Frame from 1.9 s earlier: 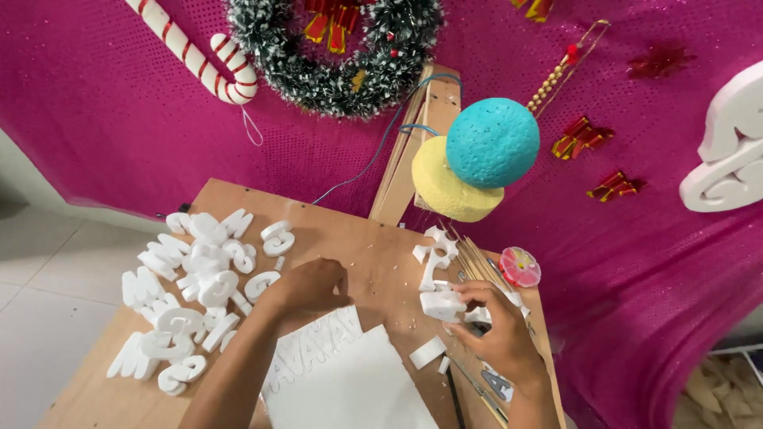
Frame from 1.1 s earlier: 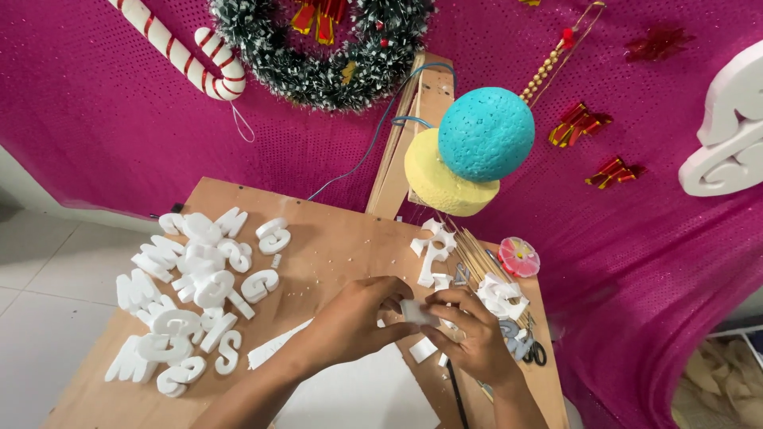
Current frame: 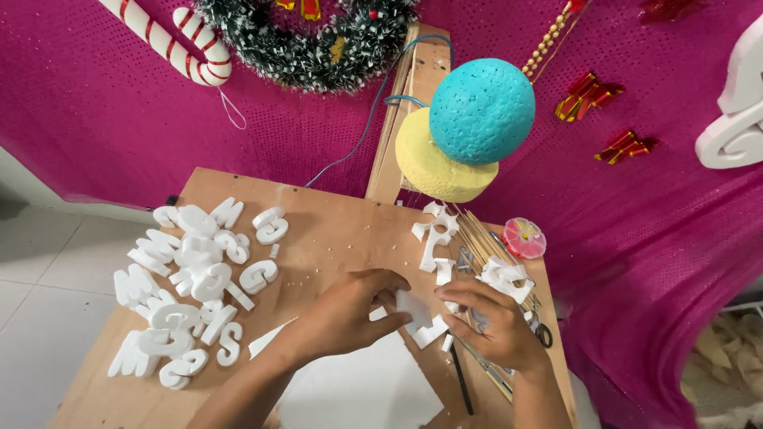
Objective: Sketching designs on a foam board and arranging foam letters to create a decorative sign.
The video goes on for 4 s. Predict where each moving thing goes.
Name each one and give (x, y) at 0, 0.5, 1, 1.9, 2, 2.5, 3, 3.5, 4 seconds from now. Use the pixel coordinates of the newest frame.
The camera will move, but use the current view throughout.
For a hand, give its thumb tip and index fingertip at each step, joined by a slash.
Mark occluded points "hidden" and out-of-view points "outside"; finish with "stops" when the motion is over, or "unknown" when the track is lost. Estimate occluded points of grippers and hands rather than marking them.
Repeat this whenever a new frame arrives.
white foam letter A: (412, 310) (412, 311) (418, 319) (415, 320) (414, 320) (357, 303) (349, 257) (353, 265) (357, 272)
left hand: (407, 319)/(406, 293) (406, 319)/(405, 292) (406, 324)/(416, 301) (406, 320)/(405, 300) (406, 319)/(401, 300) (348, 309)/(350, 288) (343, 252)/(340, 246) (350, 275)/(360, 257) (355, 283)/(363, 266)
right hand: (446, 319)/(438, 296) (448, 311)/(446, 307) (429, 310)/(428, 309) (434, 339)/(434, 316) (435, 337)/(438, 319) (434, 323)/(438, 324) (396, 298)/(391, 290) (401, 298)/(396, 285) (400, 299)/(395, 285)

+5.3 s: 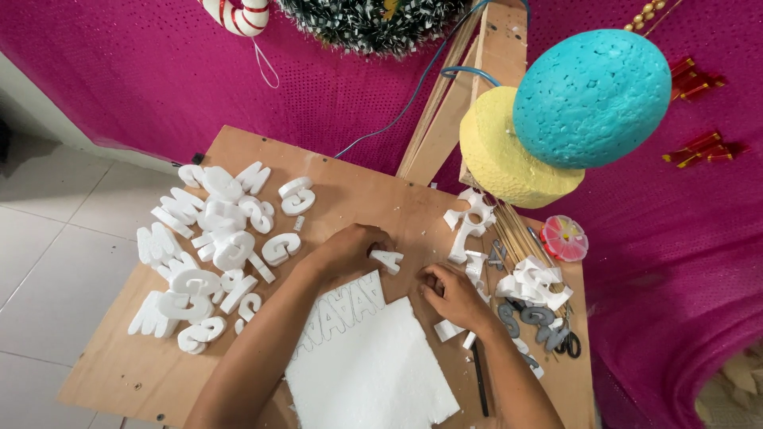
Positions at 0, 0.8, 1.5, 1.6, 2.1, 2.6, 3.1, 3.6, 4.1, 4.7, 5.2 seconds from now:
white foam letter A: (386, 260) (387, 261) (391, 285) (409, 302) (437, 322) (445, 324) (372, 236) (385, 245) (394, 258) stops
left hand: (382, 270)/(391, 252) (382, 273)/(395, 255) (381, 292)/(403, 278) (403, 308)/(417, 296) (434, 326)/(448, 312) (446, 335)/(446, 313) (374, 249)/(375, 223) (385, 255)/(391, 230) (392, 263)/(397, 248) (394, 266)/(396, 252) (395, 278)/(394, 252)
right hand: (425, 287)/(419, 274) (424, 288)/(418, 274) (441, 292)/(429, 279) (445, 310)/(446, 292) (465, 323)/(462, 318) (470, 323)/(475, 316) (426, 279)/(427, 265) (420, 286)/(420, 268) (419, 286)/(417, 270) stops

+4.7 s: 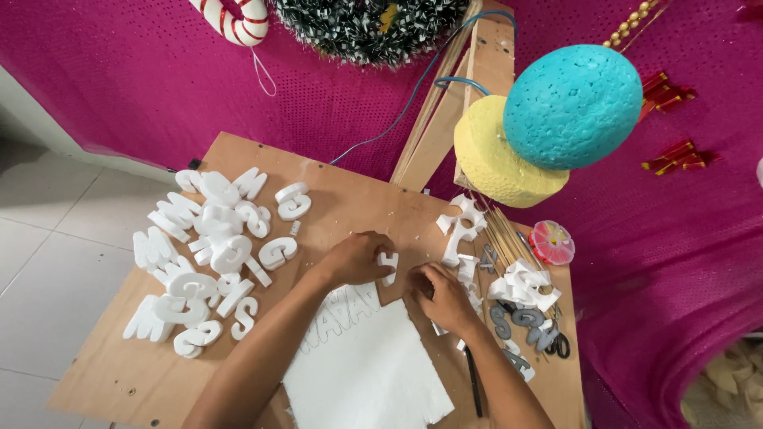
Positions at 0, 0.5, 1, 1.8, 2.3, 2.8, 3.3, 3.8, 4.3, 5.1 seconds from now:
white foam letter A: (387, 265) (387, 264) (388, 265) (388, 266) (389, 266) (388, 267) (388, 269) (389, 271) (388, 285) (418, 327)
left hand: (389, 269)/(390, 255) (390, 281)/(389, 255) (389, 281)/(389, 256) (389, 282)/(390, 260) (389, 284)/(390, 260) (389, 285)/(390, 264) (390, 287)/(390, 265) (388, 291)/(389, 268) (382, 297)/(388, 276) (411, 345)/(423, 311)
right hand: (414, 290)/(411, 275) (412, 289)/(411, 276) (414, 290)/(411, 276) (413, 291)/(410, 277) (413, 291)/(410, 276) (414, 292)/(410, 276) (414, 292)/(410, 276) (414, 291)/(409, 277) (416, 290)/(413, 277) (437, 330)/(429, 320)

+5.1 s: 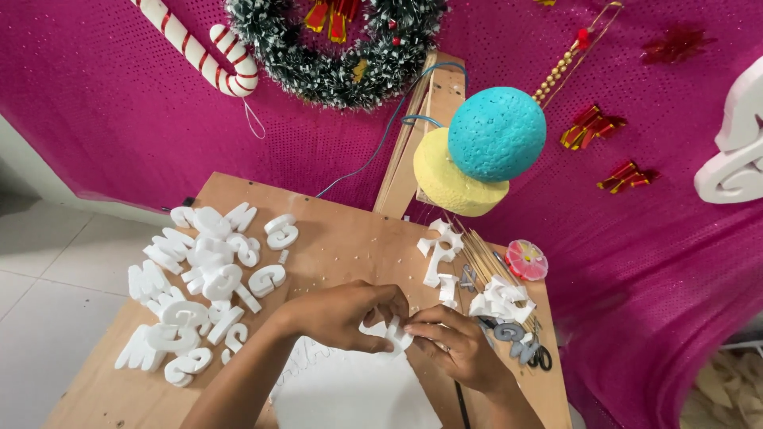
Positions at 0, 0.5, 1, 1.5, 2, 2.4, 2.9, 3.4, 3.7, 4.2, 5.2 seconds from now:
white foam letter A: (397, 335) (399, 333) (403, 331) (404, 332) (402, 333) (410, 333) (405, 332) (413, 330) (349, 298) (376, 263) (380, 266)
left hand: (391, 352)/(401, 320) (392, 348)/(401, 320) (393, 345)/(408, 319) (391, 346)/(408, 319) (398, 344)/(402, 319) (405, 347)/(408, 319) (403, 343)/(405, 314) (401, 375)/(411, 322) (345, 302)/(348, 295) (370, 270)/(369, 258) (363, 266)/(369, 260)
right hand: (414, 337)/(406, 327) (419, 337)/(417, 332) (430, 329)/(430, 325) (430, 329)/(428, 325) (448, 329)/(442, 312) (432, 333)/(428, 329) (440, 337)/(432, 327) (425, 347)/(434, 333) (414, 336)/(420, 330) (405, 285)/(402, 266) (391, 279)/(387, 254)

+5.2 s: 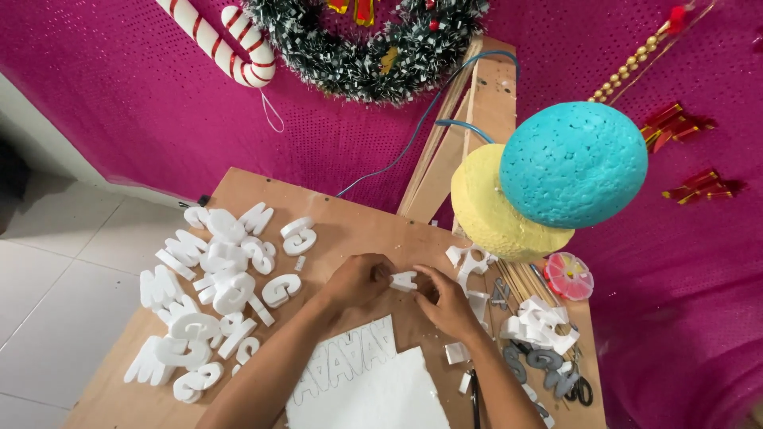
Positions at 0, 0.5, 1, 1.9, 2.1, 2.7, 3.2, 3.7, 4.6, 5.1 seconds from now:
left hand: (385, 280)/(391, 273) (387, 284)/(393, 274) (390, 290)/(395, 276) (389, 284)/(393, 274) (382, 272)/(389, 264) (386, 271)/(400, 256) (390, 276)/(398, 259) stops

